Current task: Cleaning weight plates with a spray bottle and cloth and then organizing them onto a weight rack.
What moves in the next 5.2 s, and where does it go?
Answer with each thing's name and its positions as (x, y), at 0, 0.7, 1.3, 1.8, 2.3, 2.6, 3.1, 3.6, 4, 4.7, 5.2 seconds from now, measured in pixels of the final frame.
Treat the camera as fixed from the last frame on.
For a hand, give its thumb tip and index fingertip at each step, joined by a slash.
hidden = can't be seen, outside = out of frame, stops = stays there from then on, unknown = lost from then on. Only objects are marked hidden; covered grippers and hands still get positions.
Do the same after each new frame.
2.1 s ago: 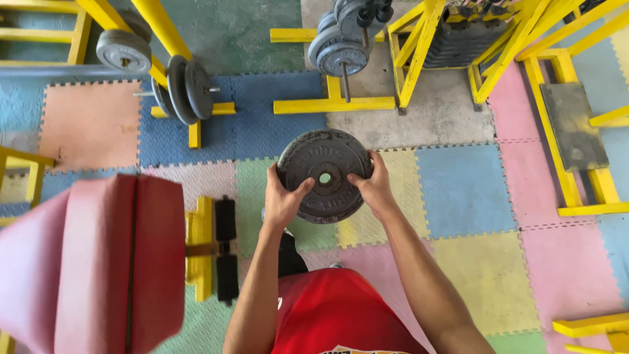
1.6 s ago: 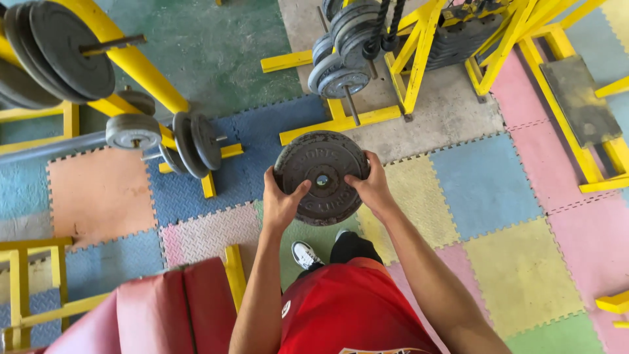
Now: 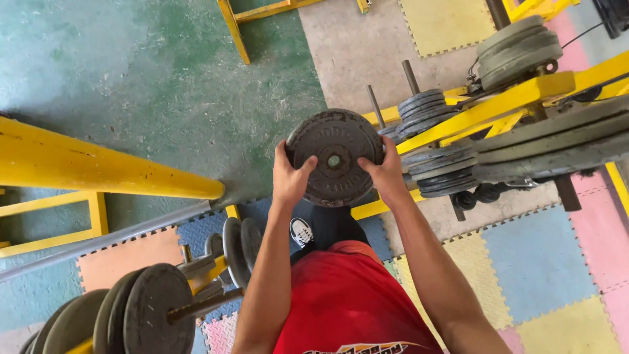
dark gray weight plate: (334, 159) (317, 36) outside outside outside (361, 0) (356, 32) (362, 58) (368, 69) (369, 78) (370, 83)
left hand: (313, 157)/(286, 138) (297, 44)/(280, 36) outside outside (346, 3)/(344, 12) (351, 23)/(350, 34) (350, 48)/(345, 60) (354, 66)/(353, 75) (363, 78)/(361, 85) (370, 83)/(365, 94) (374, 91)/(374, 107)
right hand: (358, 159)/(375, 135) (343, 62)/(360, 43) outside outside (361, 20)/(378, 24) (367, 31)/(383, 34) (355, 50)/(367, 56) (364, 72)/(376, 75) (371, 81)/(383, 79) stops

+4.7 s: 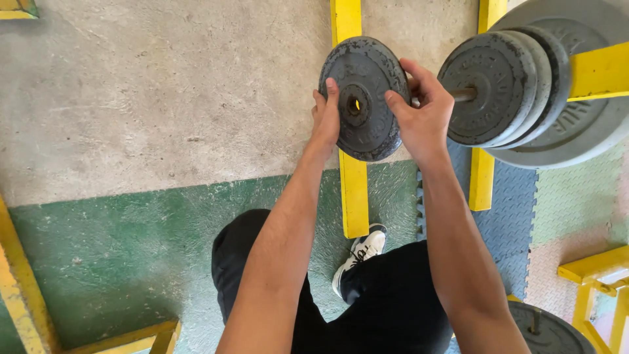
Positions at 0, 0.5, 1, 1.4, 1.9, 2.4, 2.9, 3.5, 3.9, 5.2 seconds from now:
dark gray weight plate: (361, 100) (373, 100) (394, 99) (434, 101) (456, 98) (459, 96) (459, 105) stops
left hand: (332, 86)/(312, 93) (353, 83)/(351, 83) (347, 98)/(362, 92) (425, 133)/(408, 88) (449, 131)/(422, 84) (432, 128)/(416, 107) (363, 159)/(350, 146) outside/(472, 253) unknown
right hand: (388, 96)/(401, 64) (389, 96)/(402, 65) (421, 92)/(439, 70) (462, 106)/(511, 77) (475, 107)/(571, 84) (474, 114)/(509, 94) (454, 165)/(455, 153) outside unknown

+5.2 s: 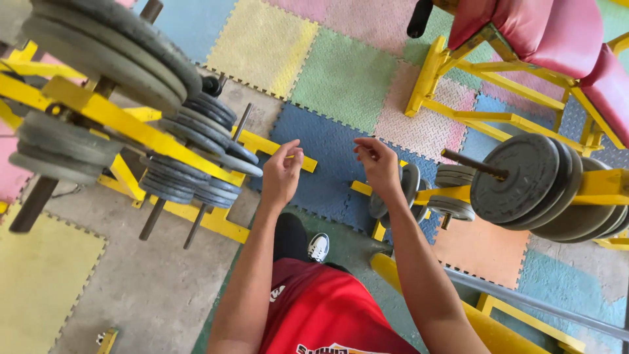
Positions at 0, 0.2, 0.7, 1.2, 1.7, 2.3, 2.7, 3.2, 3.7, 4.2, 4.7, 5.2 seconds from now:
left hand: (300, 153)/(298, 142) (309, 130)/(306, 120) (288, 39)/(288, 32) outside outside outside outside outside outside outside outside outside
right hand: (360, 150)/(356, 142) (364, 134)/(360, 126) (358, 52)/(354, 47) outside outside outside outside outside outside outside outside outside

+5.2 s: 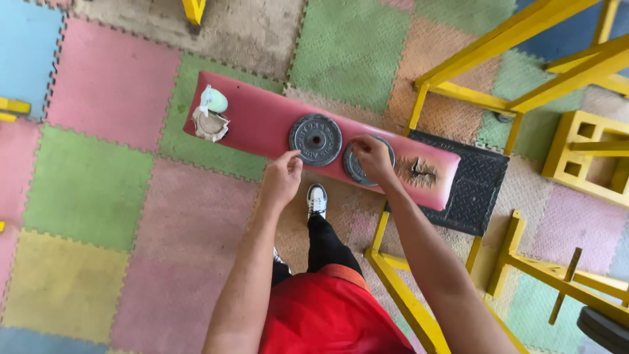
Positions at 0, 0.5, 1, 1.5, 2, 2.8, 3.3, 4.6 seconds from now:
dark gray weight plate with chipped rim: (316, 140) (316, 140) (317, 143) (319, 144) (313, 157) (207, 228) outside outside
left hand: (300, 160)/(298, 152) (304, 143)/(291, 136) (304, 137)/(286, 140) (307, 144)/(289, 140) (298, 156)/(282, 155) (182, 242)/(171, 244) outside outside
right hand: (354, 147)/(352, 142) (346, 135)/(345, 129) (339, 137)/(345, 134) (335, 136)/(346, 134) (325, 139)/(336, 144) (206, 195)/(219, 191) (108, 330)/(127, 310) outside

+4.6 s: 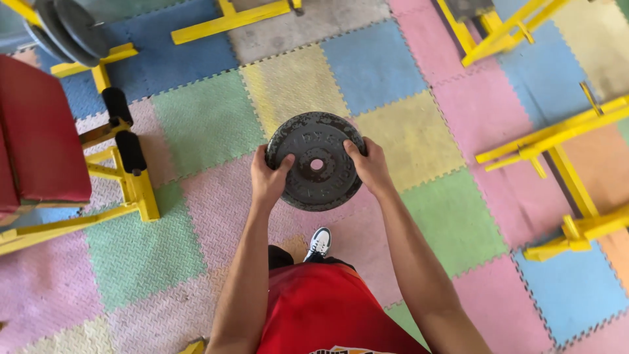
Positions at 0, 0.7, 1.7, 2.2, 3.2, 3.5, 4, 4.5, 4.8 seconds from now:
dark gray weight plate with chipped rim: (316, 163) (219, 101) outside outside outside outside outside outside outside
left hand: (292, 157)/(278, 149) (191, 97)/(179, 96) outside outside outside outside outside outside outside
right hand: (347, 142)/(350, 150) (239, 71)/(249, 83) outside outside outside outside outside outside outside

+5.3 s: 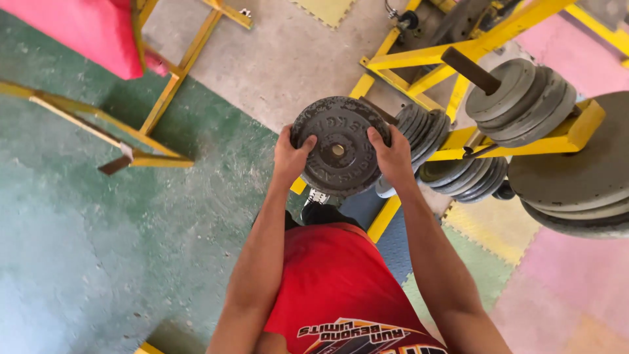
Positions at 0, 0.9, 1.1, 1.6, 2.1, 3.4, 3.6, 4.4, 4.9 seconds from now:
dark gray weight plate with chipped rim: (338, 148) (288, 86) (283, 89) (296, 119) (290, 114) (315, 114) (317, 116) (328, 119) (342, 127)
left hand: (313, 138)/(300, 126) (276, 68)/(275, 59) (274, 72)/(276, 67) (290, 103)/(292, 94) (287, 102)/(290, 108) (310, 105)/(317, 111) (309, 103)/(320, 113) (318, 106)/(330, 117) (324, 108)/(342, 123)
right hand: (371, 129)/(375, 134) (319, 81)/(324, 102) (308, 81)/(315, 99) (318, 113)/(323, 129) (294, 104)/(303, 115) (317, 113)/(323, 118) (318, 115)/(324, 119) (327, 120)/(332, 124) (343, 128)/(352, 128)

